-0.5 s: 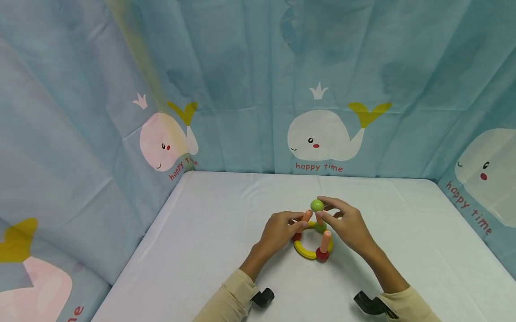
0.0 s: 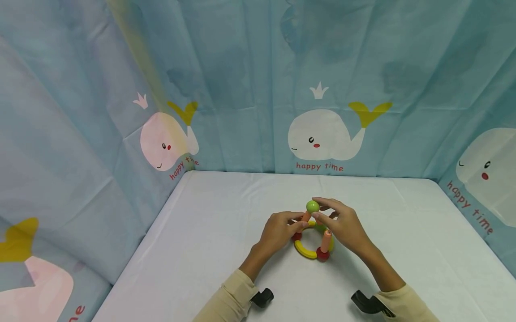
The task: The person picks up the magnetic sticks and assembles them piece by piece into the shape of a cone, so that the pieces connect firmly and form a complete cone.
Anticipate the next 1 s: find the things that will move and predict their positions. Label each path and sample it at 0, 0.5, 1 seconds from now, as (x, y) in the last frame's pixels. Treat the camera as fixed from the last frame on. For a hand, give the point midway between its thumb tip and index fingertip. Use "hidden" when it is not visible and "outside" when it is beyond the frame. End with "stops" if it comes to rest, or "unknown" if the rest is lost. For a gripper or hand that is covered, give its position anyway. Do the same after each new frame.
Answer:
right hand: (309, 209) (321, 221) (319, 252)

